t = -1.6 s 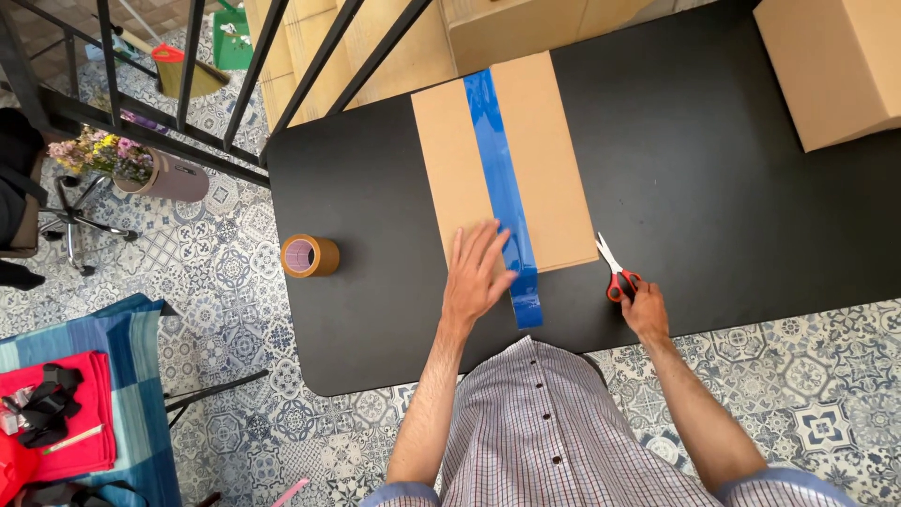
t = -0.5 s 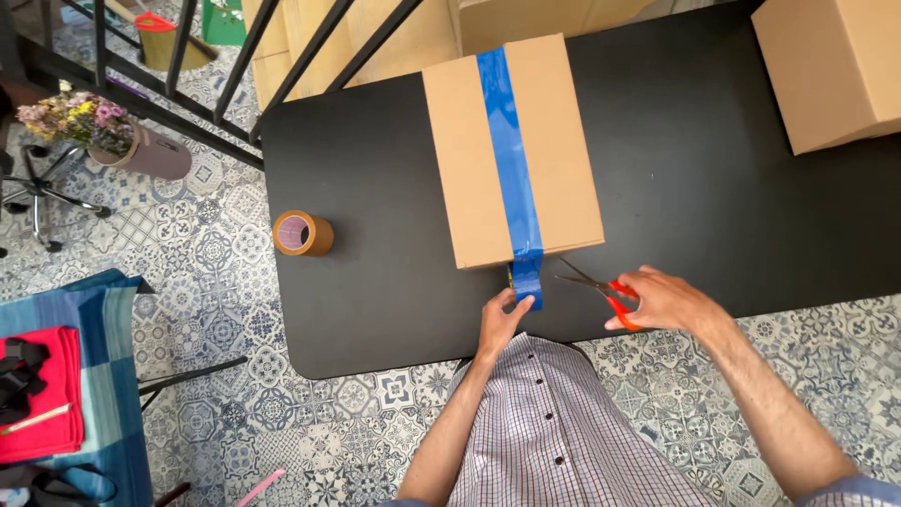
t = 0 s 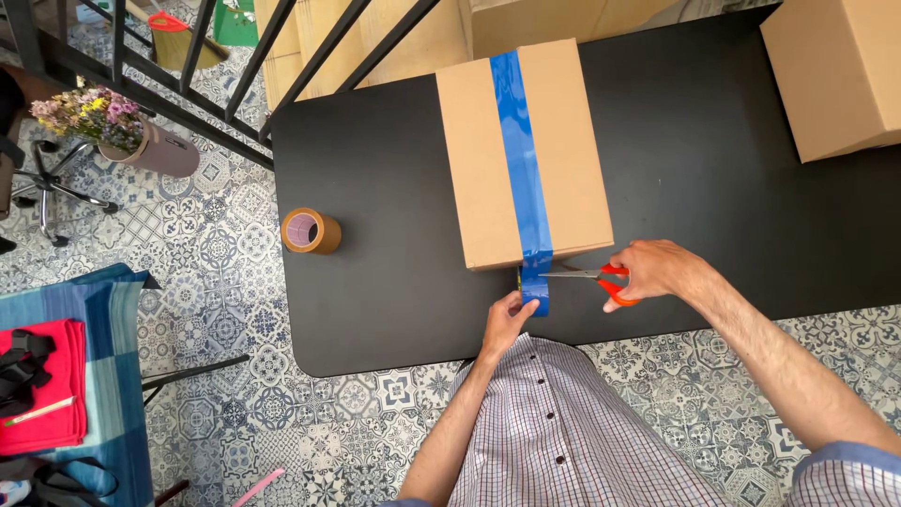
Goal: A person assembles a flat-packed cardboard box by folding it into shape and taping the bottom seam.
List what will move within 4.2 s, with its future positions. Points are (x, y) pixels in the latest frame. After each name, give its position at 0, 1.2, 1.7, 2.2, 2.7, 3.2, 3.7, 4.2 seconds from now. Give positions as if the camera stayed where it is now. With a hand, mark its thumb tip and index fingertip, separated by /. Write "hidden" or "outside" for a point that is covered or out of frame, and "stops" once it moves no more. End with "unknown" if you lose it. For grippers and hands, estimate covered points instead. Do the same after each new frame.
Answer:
red-handled scissors: (594, 275) (575, 278) (573, 279) (596, 291) (619, 290) (635, 261) stops
blue tape roll: (535, 296) (534, 301) (534, 304) (505, 308) (420, 295) (422, 286) (428, 281) (428, 281)
left hand: (541, 301)/(538, 301) (537, 310)/(534, 311) (542, 309)/(539, 310) (513, 326)/(503, 328) (435, 306)/(427, 302) (430, 286)/(426, 289) (511, 257)/(517, 235) (541, 268)/(517, 238)
right hand: (608, 318)/(627, 285) (589, 317)/(613, 291) (590, 311)/(607, 290) (601, 334)/(620, 316) (606, 317)/(630, 316) (558, 287)/(556, 268) (545, 278)/(544, 281) (545, 263)/(545, 269)

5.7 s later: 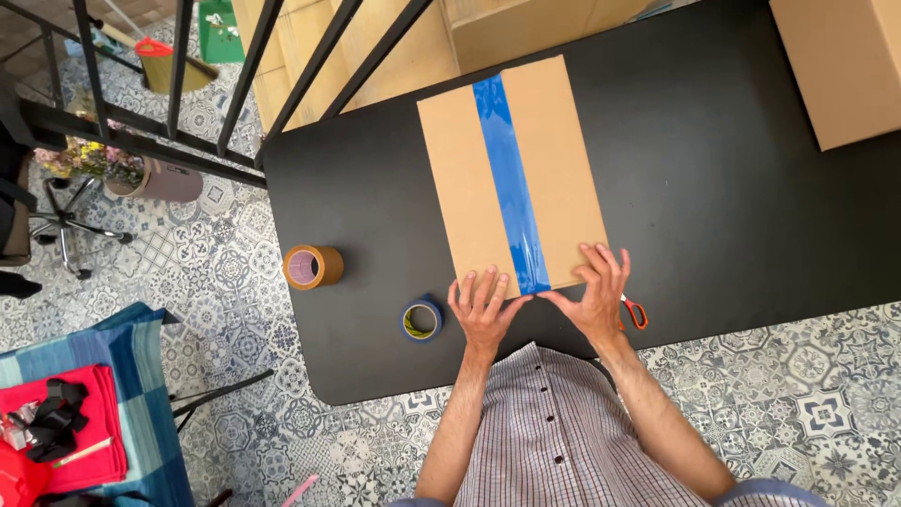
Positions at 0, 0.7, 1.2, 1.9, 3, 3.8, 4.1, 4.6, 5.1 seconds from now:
left hand: (528, 296)/(507, 276) (530, 298)/(508, 280) (530, 296)/(506, 279) (473, 190)/(465, 162) (470, 172)/(455, 136) (472, 172)/(457, 138) (472, 173)/(456, 138) (465, 173)/(450, 138) (458, 167)/(435, 160)
right hand: (539, 292)/(575, 271) (541, 295)/(573, 275) (542, 292)/(574, 274) (558, 244)/(558, 228) (501, 260)/(500, 219) (477, 123)/(471, 82) (472, 92)/(469, 58) (553, 113)/(538, 84) (562, 190)/(582, 158)

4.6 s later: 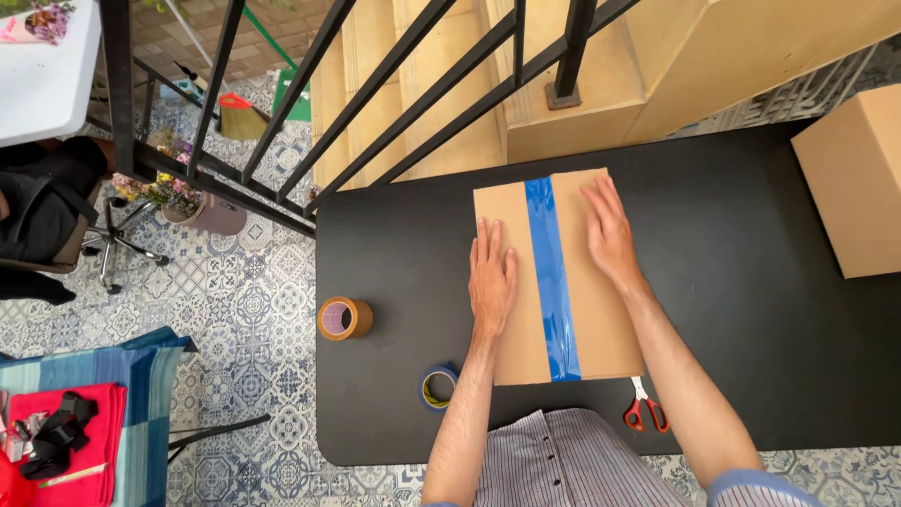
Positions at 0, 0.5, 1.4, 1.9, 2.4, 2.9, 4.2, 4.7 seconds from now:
left hand: (508, 254)/(498, 222) (506, 250)/(482, 239) (475, 307)/(498, 305) (467, 323)/(476, 320) (449, 332)/(477, 331) (455, 344)/(477, 341) (489, 298)/(461, 275) (489, 298)/(471, 280)
right hand: (592, 213)/(582, 188) (601, 285)/(618, 258) (608, 312)/(623, 257) (550, 320)/(569, 264) (502, 334)/(505, 296) (521, 332)/(532, 296) (625, 306)/(625, 297) (562, 336)/(574, 313)

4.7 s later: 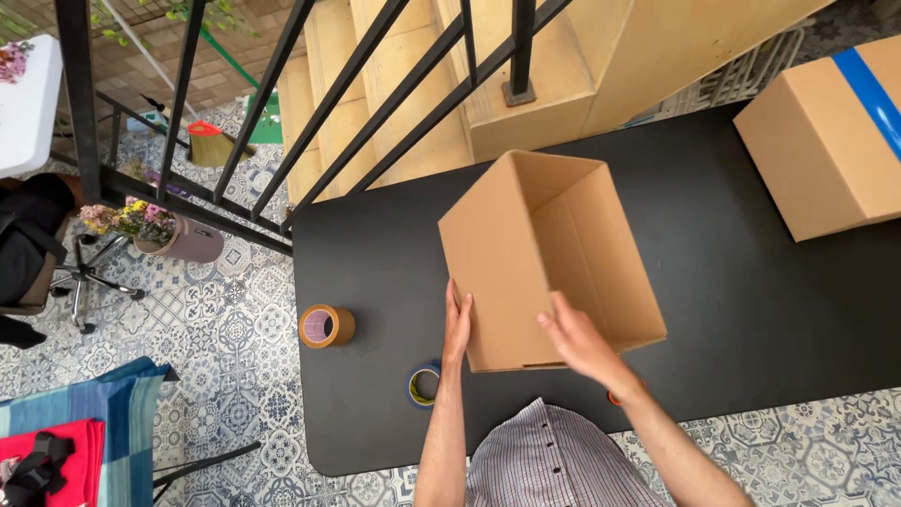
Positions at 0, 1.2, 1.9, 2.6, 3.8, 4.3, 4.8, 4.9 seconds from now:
cardboard box with blue tape: (546, 265) (515, 287) (516, 281) (509, 275) (513, 270) (506, 268) stops
left hand: (470, 291)/(452, 277) (470, 301)/(435, 269) (586, 382)/(573, 359) (565, 370)/(548, 365) (504, 392)/(492, 352) (480, 379)/(457, 363) (474, 367)/(455, 368) (474, 365)/(456, 369)
right hand: (541, 316)/(551, 295) (582, 286)/(590, 256) (591, 301)/(589, 287) (586, 298)/(582, 286) (578, 333)/(573, 302) (594, 333)/(574, 300) stops

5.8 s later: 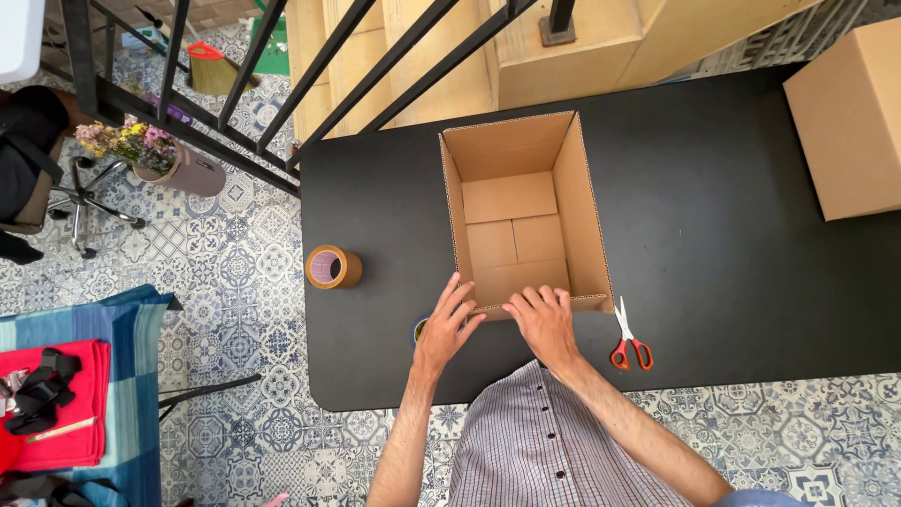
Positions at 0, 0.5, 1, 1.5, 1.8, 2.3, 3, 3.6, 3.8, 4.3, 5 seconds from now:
left hand: (486, 313)/(477, 306) (482, 309)/(479, 290) (484, 310)/(481, 291) (527, 302)/(529, 280) (525, 278)/(517, 252) (544, 197)/(525, 162) (504, 174)/(503, 129) (511, 214)/(505, 173) (520, 241)/(509, 203) stops
right hand: (503, 308)/(518, 311) (502, 272)/(515, 275) (505, 262)/(513, 264) (513, 261)/(512, 262) (545, 277)/(535, 255) (531, 314)/(542, 279) (529, 312)/(539, 279) (529, 312)/(540, 278) (529, 312)/(541, 278) (529, 312)/(538, 279) (620, 257)/(619, 224)

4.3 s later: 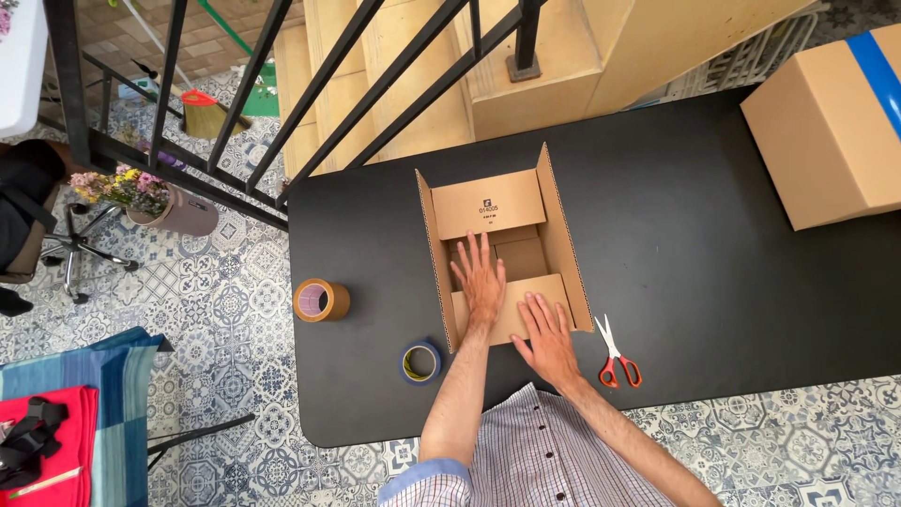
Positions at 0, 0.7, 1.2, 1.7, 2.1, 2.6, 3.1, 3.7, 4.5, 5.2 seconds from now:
left hand: (498, 263)/(484, 232) (496, 262)/(484, 231) (498, 263)/(484, 232) (497, 264)/(484, 232) (489, 267)/(479, 234) (486, 268)/(480, 235) (442, 276)/(435, 244) (440, 250)/(428, 227) (500, 254)/(484, 227) (497, 260)/(492, 236)
right hand: (511, 336)/(518, 303) (588, 278)/(586, 246) (553, 297)/(554, 254) (542, 311)/(531, 262) (503, 313)/(501, 278) (508, 305)/(507, 276) stops

